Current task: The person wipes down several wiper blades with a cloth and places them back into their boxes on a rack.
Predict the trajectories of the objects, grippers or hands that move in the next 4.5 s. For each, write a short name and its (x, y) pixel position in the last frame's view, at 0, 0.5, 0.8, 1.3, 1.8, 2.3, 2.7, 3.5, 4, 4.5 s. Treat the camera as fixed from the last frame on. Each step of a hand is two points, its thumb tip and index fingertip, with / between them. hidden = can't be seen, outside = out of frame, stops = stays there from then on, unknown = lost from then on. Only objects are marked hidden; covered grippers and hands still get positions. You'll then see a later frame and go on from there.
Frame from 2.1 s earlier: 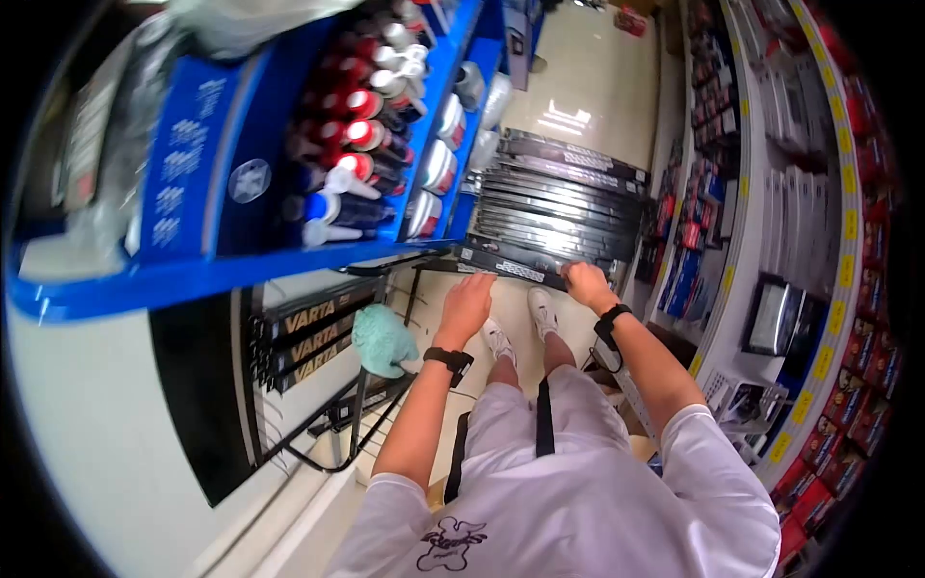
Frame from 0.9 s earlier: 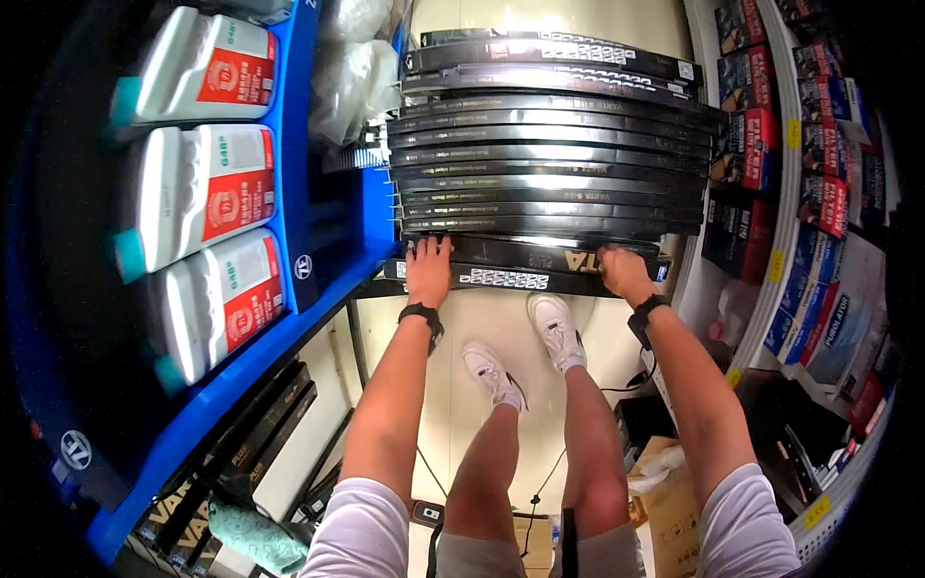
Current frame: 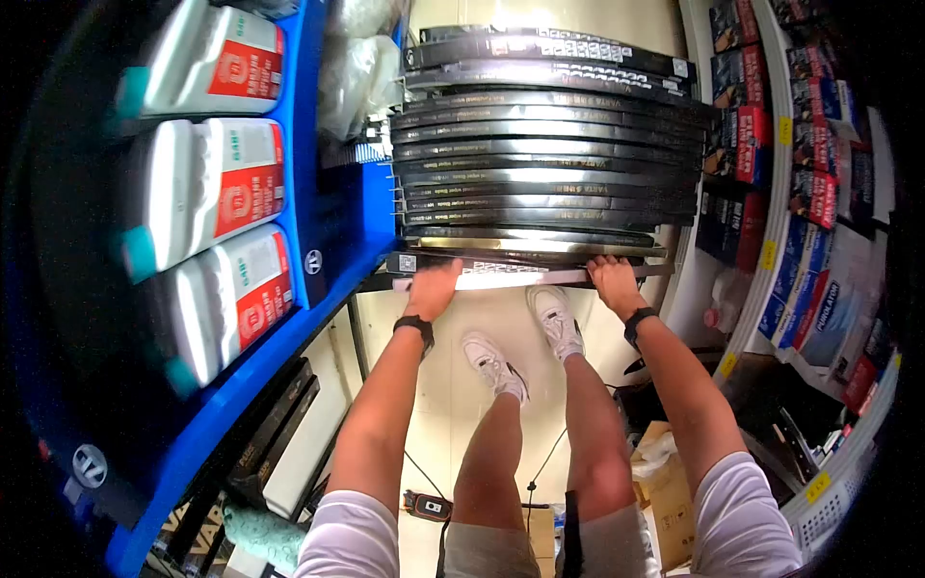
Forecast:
long black VARTA wiper blade box: (517, 277) (550, 358) (551, 454) (480, 565) outside outside outside hidden hidden hidden
teal cleaning cloth: (263, 535) (263, 535) (263, 535) (263, 535) (263, 535) (276, 542) outside hidden hidden hidden
left hand: (450, 285)/(450, 267) (456, 400)/(444, 385) (462, 487)/(447, 473) (426, 567)/(418, 560) (418, 570)/(408, 564) outside/(399, 576) outside outside unknown
right hand: (596, 271)/(594, 265) (635, 301)/(627, 291) (659, 331)/(644, 313) (582, 429)/(578, 410) (326, 551)/(285, 533) (292, 543)/(250, 527) outside unknown

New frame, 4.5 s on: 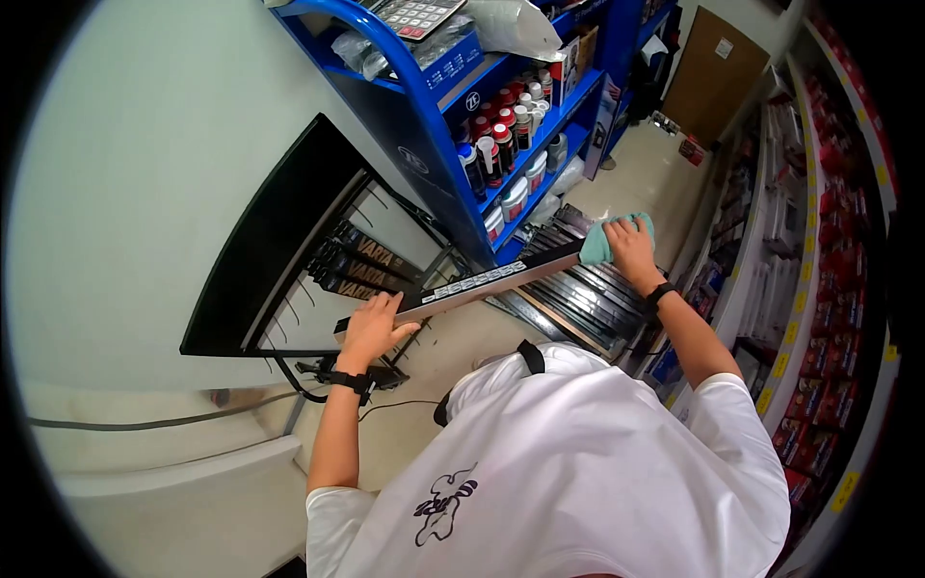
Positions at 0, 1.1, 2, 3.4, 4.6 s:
long black VARTA wiper blade box: (484, 282) (492, 272) (535, 248) (529, 272) (481, 276)
teal cleaning cloth: (610, 240) (563, 254) (532, 248) (581, 257) (543, 299)
left hand: (411, 320)/(399, 292) (430, 296)/(424, 281) (466, 275)/(467, 266) (467, 290)/(466, 274) (485, 301)/(475, 284)
right hand: (616, 238)/(607, 224) (578, 255)/(564, 229) (499, 257)/(499, 253) (568, 259)/(562, 251) (538, 290)/(530, 269)

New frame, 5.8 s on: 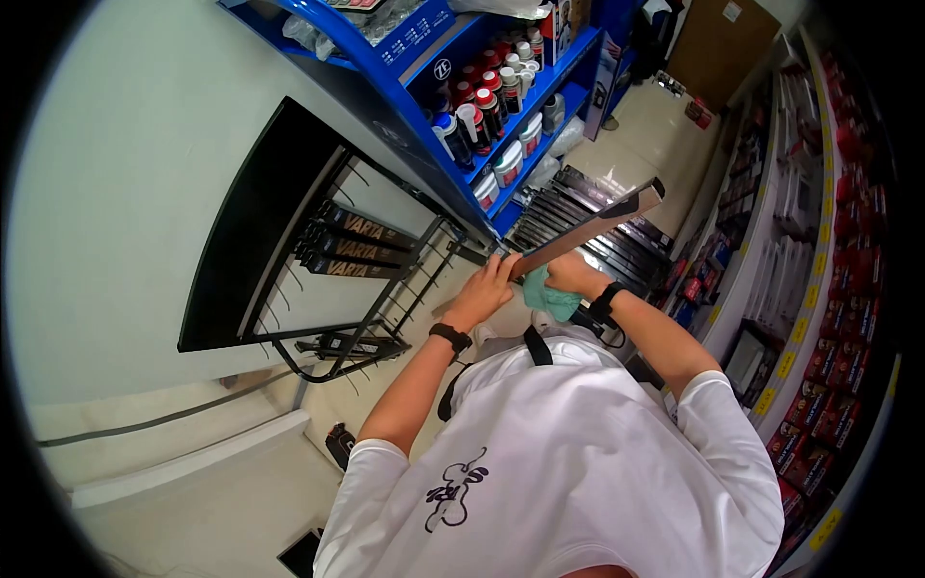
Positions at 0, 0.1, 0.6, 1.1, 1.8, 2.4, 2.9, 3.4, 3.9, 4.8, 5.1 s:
long black VARTA wiper blade box: (528, 262) (528, 262) (513, 266) (478, 272) (444, 295) (417, 306) (385, 327) (363, 337) (351, 355) (359, 371) (366, 366)
teal cleaning cloth: (549, 293) (553, 294) (564, 289) (556, 284) (500, 253) (539, 219) (532, 210) (486, 231) (376, 326) (435, 259) (439, 244)
left hand: (507, 283)/(515, 251) (504, 286)/(514, 253) (495, 286)/(512, 250) (475, 283)/(473, 262) (450, 291)/(451, 289) (408, 307)/(409, 300) (388, 332)/(376, 319) (377, 341)/(358, 321) (379, 342)/(371, 337) (359, 369)/(355, 362) (362, 364)/(356, 356)
right hand: (549, 279)/(544, 264) (549, 279)/(550, 265) (562, 279)/(554, 257) (553, 277)/(539, 256) (484, 268)/(479, 260) (530, 225)/(525, 222) (530, 216)/(513, 202) (483, 235)/(468, 228) (397, 340)/(354, 328) (427, 266)/(422, 264) (436, 250)/(421, 248)

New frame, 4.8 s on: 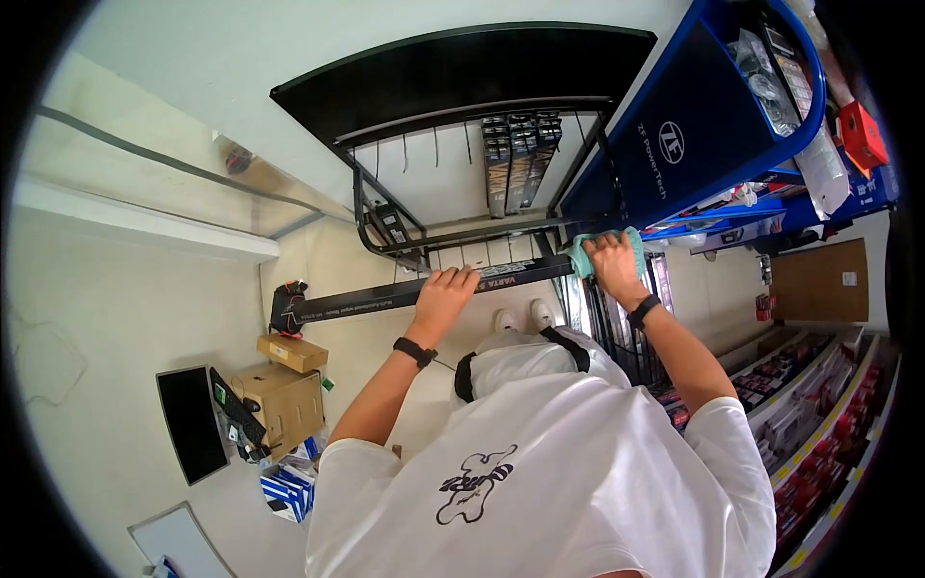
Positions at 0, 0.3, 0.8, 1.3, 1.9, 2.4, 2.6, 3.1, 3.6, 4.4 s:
long black VARTA wiper blade box: (455, 283) (466, 284) (460, 307) (449, 332) (432, 334) (409, 295) (393, 279) (412, 252) (453, 238) (519, 235)
teal cleaning cloth: (604, 253) (610, 242) (575, 232) (585, 222) (582, 236) stops
left hand: (465, 283)/(469, 274) (477, 283)/(479, 272) (466, 307)/(468, 293) (450, 334)/(448, 322) (440, 323)/(442, 319) (447, 282)/(447, 278) (447, 269)/(447, 261) (449, 296)/(452, 279) (482, 263)/(469, 222) (519, 229)/(515, 219)
right hand: (596, 253)/(592, 246) (604, 245)/(595, 232) (584, 237)/(577, 220) (576, 231)/(567, 210) (577, 265)/(562, 236) (513, 272)/(503, 250) (510, 260)/(506, 238) (523, 234)/(520, 216) (535, 221)/(527, 204) (538, 222)/(534, 208)

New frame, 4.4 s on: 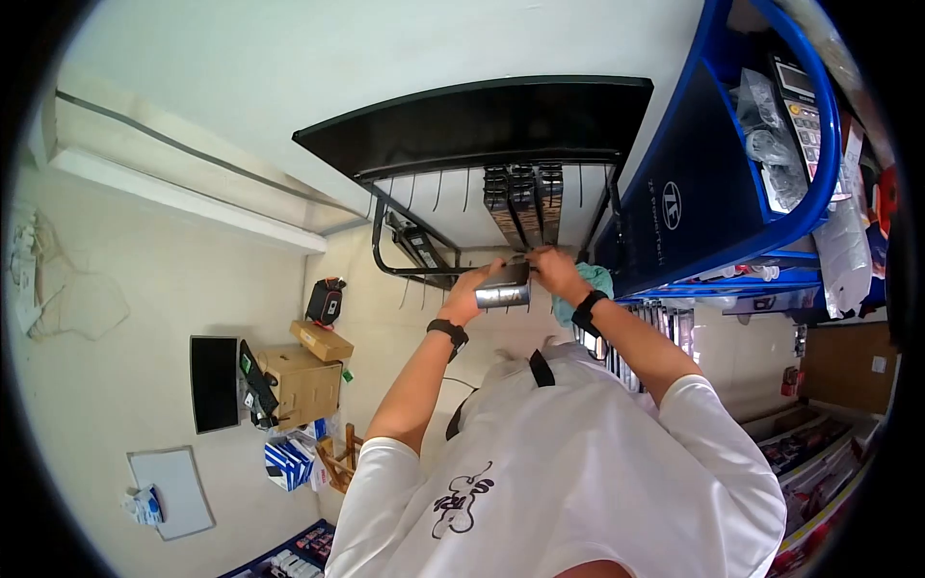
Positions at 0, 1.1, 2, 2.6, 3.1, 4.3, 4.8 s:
long black VARTA wiper blade box: (506, 282) (530, 237) (524, 226) (524, 224) (529, 226) hidden hidden
left hand: (501, 278)/(501, 268) (513, 249)/(508, 238) (517, 223)/(513, 220) (512, 235)/(516, 220) (507, 235)/(513, 217) (569, 302)/(581, 295) (626, 366)/(637, 364)
right hand: (530, 271)/(530, 256) (529, 245)/(534, 230) (529, 219)/(535, 212) (531, 231)/(528, 218) (540, 249)/(536, 233) (627, 352)/(624, 347) (643, 412)/(644, 405)

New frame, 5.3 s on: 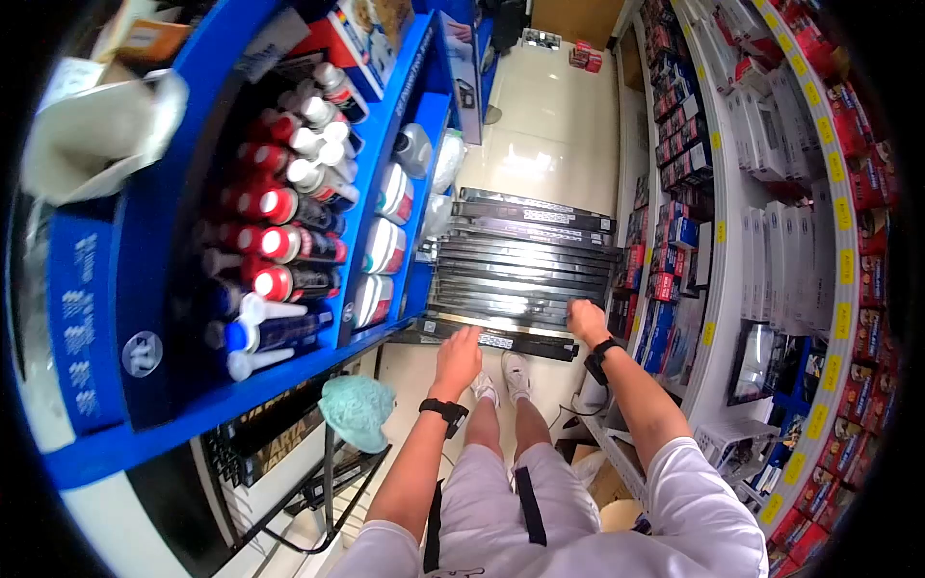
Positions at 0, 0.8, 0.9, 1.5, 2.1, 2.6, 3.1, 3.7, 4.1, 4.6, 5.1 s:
teal cleaning cloth: (357, 410) (357, 410) (357, 410) (357, 410) (357, 410) (357, 410) (357, 410) (357, 410) (353, 410) (377, 432) (433, 475)
long black wiper blade box with white label: (499, 341) (499, 341) (499, 341) (495, 341) (496, 344) (500, 374) (497, 410) (461, 440) (448, 461) (434, 454) (448, 466)
left hand: (475, 343)/(478, 328) (486, 327)/(490, 319) (485, 331)/(489, 323) (477, 349)/(481, 343) (463, 356)/(467, 351) (463, 392)/(459, 373) (443, 434)/(438, 407) (429, 478)/(421, 461) (419, 498)/(415, 485) (413, 494)/(407, 480) (416, 487)/(408, 480)
right hand: (572, 312)/(570, 308) (553, 340)/(553, 337) (551, 344)/(550, 341) (523, 353)/(525, 343) (520, 344)/(519, 340) (541, 366)/(533, 354) (542, 398)/(530, 386) (484, 416)/(472, 392) (376, 428)/(346, 393) (388, 431)/(354, 414) (461, 495)/(420, 455)

